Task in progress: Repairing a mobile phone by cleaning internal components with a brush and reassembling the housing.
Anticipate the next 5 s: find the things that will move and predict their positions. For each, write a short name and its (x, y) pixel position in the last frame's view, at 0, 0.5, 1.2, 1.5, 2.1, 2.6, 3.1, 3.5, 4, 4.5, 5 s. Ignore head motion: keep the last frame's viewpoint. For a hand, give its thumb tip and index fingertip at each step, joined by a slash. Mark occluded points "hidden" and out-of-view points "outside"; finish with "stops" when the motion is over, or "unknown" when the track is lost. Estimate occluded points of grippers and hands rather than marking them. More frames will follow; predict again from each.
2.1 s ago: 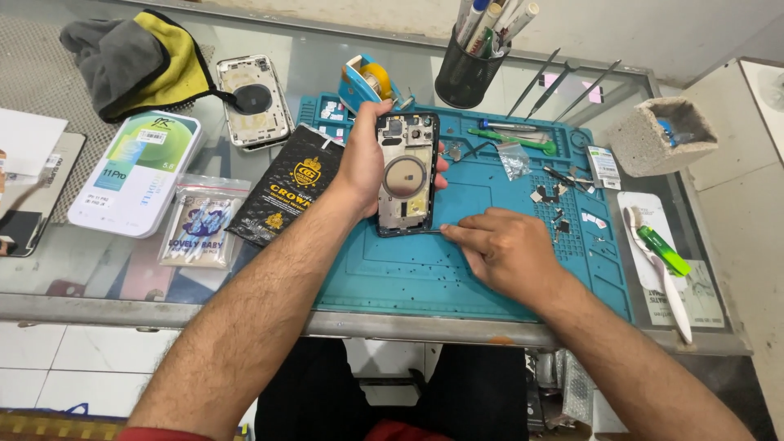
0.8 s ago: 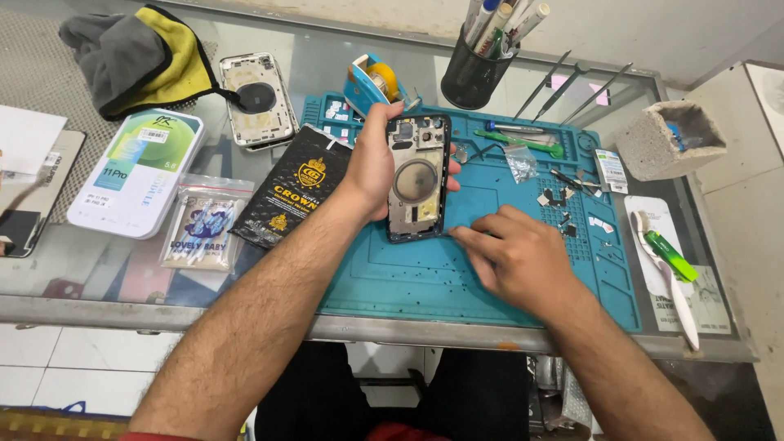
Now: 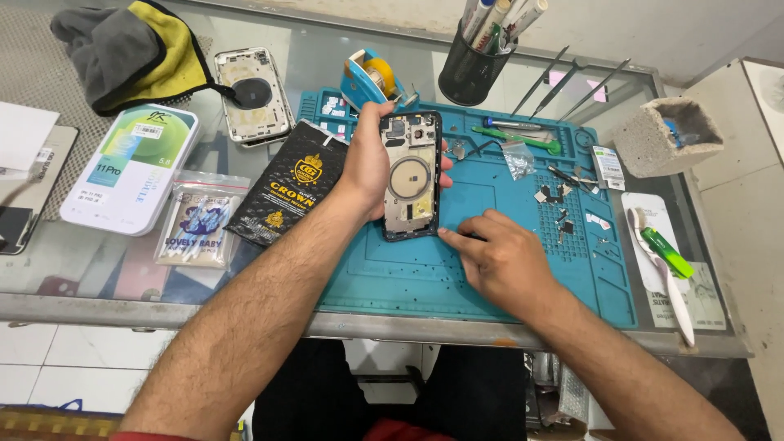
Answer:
thin black pry tool: (466, 235) (457, 235) (445, 224) (447, 224) (445, 227) (446, 230) (447, 233) (470, 230) (441, 231) (447, 225) (446, 225)
left hand: (393, 104)/(444, 143) (395, 104)/(445, 142) (386, 97)/(441, 131) (385, 99)/(442, 129) (391, 99)/(449, 136) (409, 105)/(458, 143) (406, 105)/(455, 145) (406, 105)/(456, 144) (403, 107)/(454, 142) (394, 100)/(451, 128) (396, 101)/(456, 129)
right hand: (464, 239)/(442, 237) (456, 243)/(437, 237) (465, 232)/(453, 227) (459, 229)/(455, 228) (454, 233)/(446, 230) (452, 249)/(445, 246) (468, 238)/(448, 230) (459, 240)/(445, 235) (466, 240)/(446, 235) (459, 228)/(453, 226) (459, 227)/(456, 226)

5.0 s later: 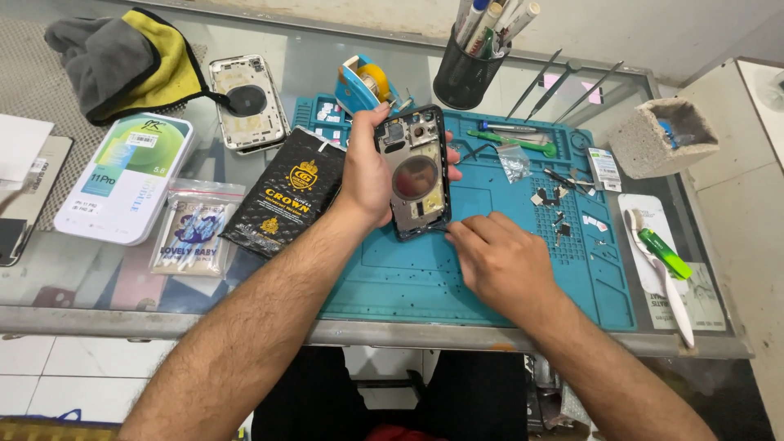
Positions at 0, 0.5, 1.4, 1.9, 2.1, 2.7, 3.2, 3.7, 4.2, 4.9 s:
thin black pry tool: (442, 230) (442, 243) (446, 239) (469, 230) (448, 230) (472, 233) (468, 237) (467, 235) (482, 223) (464, 239)
left hand: (390, 107)/(451, 134) (403, 112)/(457, 144) (418, 121)/(452, 139) (404, 112)/(458, 151) (414, 112)/(455, 144) (425, 114)/(453, 137) (421, 117)/(459, 149) (416, 117)/(462, 152) (416, 118)/(463, 157) (400, 117)/(446, 136)
right hand: (456, 232)/(452, 231) (446, 245)/(438, 243) (461, 244)/(447, 235) (462, 243)/(460, 223) (472, 236)/(449, 227) (475, 239)/(456, 238) (474, 240)/(446, 239) (477, 238)/(450, 237) (499, 226)/(474, 225) (471, 246)/(443, 243)

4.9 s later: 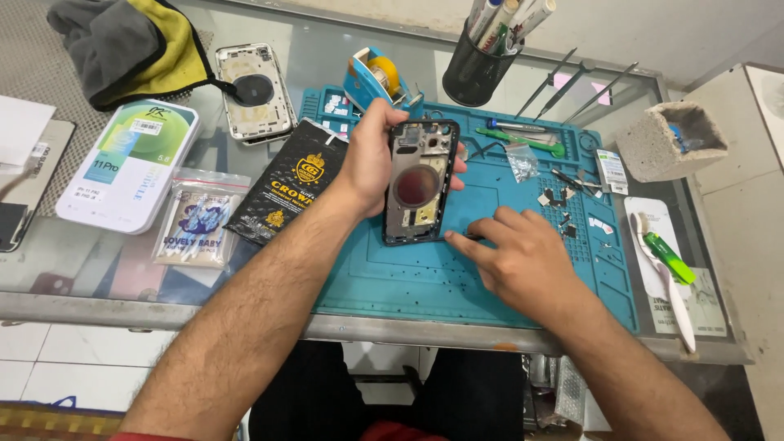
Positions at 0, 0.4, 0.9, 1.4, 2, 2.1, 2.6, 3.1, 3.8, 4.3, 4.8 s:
thin black pry tool: (472, 238) (472, 241) (468, 243) (461, 242) (443, 236) (443, 235) (444, 237) (446, 237) (449, 239) (450, 246) (462, 237)
left hand: (413, 112)/(458, 132) (408, 119)/(453, 135) (410, 119)/(454, 138) (407, 116)/(447, 136) (392, 112)/(441, 125) (393, 113)/(440, 128) (391, 115)/(447, 126) (396, 116)/(447, 128) (396, 115)/(447, 126) (404, 113)/(455, 128) (404, 109)/(456, 123)
right hand: (479, 244)/(450, 240) (479, 251)/(452, 244) (471, 250)/(446, 245) (465, 249)/(441, 243) (468, 238)/(453, 239) (468, 244)/(455, 240) (461, 240)/(459, 241) (452, 245)/(455, 233) (454, 239)/(450, 235) (453, 248)/(449, 247) (463, 251)/(448, 245)

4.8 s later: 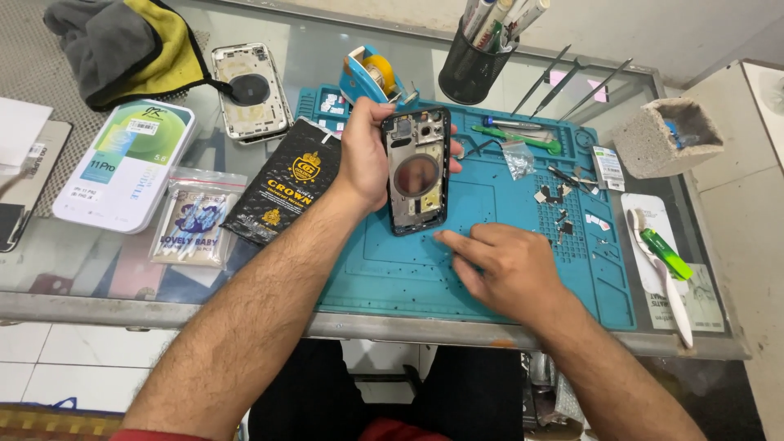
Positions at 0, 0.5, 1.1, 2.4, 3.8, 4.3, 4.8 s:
black phone housing frame: (418, 172) (426, 171) (427, 172) (428, 171) (415, 167) (407, 154) (413, 165)
thin black pry tool: (458, 234) (469, 226) (455, 231) (468, 233) (440, 222) (423, 213) (459, 220)
left hand: (398, 106)/(451, 120) (423, 109)/(459, 124) (427, 107)/(465, 130) (418, 107)/(466, 135) (395, 101)/(449, 123) (377, 93)/(441, 104) (394, 98)/(450, 119)
right hand: (459, 248)/(444, 243) (469, 235)/(446, 228) (462, 236)/(436, 232) (467, 236)/(438, 231) (455, 235)/(427, 226) (454, 221)/(433, 217) (452, 226)/(437, 227)

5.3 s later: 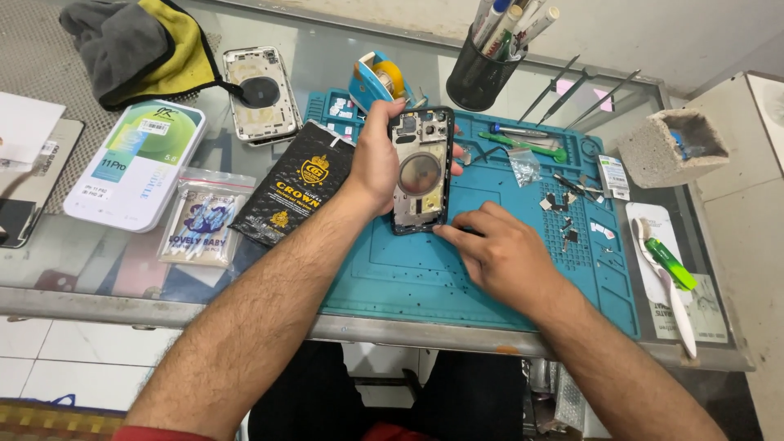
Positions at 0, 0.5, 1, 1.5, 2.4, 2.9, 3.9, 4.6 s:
black phone housing frame: (421, 172) (422, 171) (422, 171) (421, 171) (418, 161) (421, 159) (419, 155) (434, 175)
thin black pry tool: (463, 229) (461, 230) (455, 231) (449, 231) (432, 225) (436, 229) (430, 231) (443, 242)
left hand: (407, 104)/(457, 126) (405, 104)/(455, 128) (406, 104)/(456, 127) (403, 102)/(455, 128) (393, 103)/(452, 114) (393, 103)/(453, 116) (381, 95)/(448, 108) (423, 110)/(462, 129)
right hand: (457, 233)/(438, 234) (458, 235)/(433, 234) (454, 237)/(429, 234) (448, 237)/(425, 235) (446, 231)/(443, 227) (443, 235)/(444, 222) (434, 238)/(427, 226) (439, 253)/(433, 255)

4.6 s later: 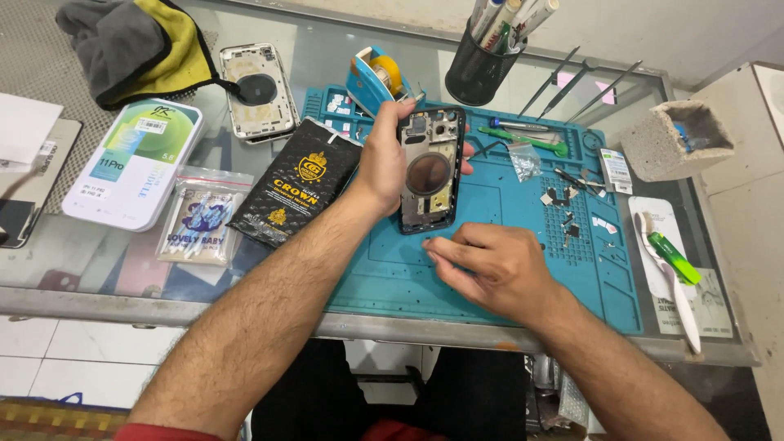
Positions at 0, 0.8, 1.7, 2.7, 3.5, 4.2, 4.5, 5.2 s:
thin black pry tool: (441, 238) (456, 251) (468, 222) (466, 227) (469, 224) (471, 225) (467, 225) (450, 229)
left hand: (419, 104)/(459, 124) (416, 99)/(464, 122) (417, 99)/(460, 124) (420, 102)/(460, 123) (423, 102)/(459, 118) (401, 101)/(456, 122) (404, 101)/(456, 124) (416, 104)/(462, 133)
right hand: (437, 249)/(431, 251) (442, 245)/(435, 240) (462, 231)/(442, 226) (468, 232)/(438, 230) (463, 230)/(440, 227) (467, 232)/(439, 230) (464, 232)/(436, 231) (455, 235)/(426, 234)

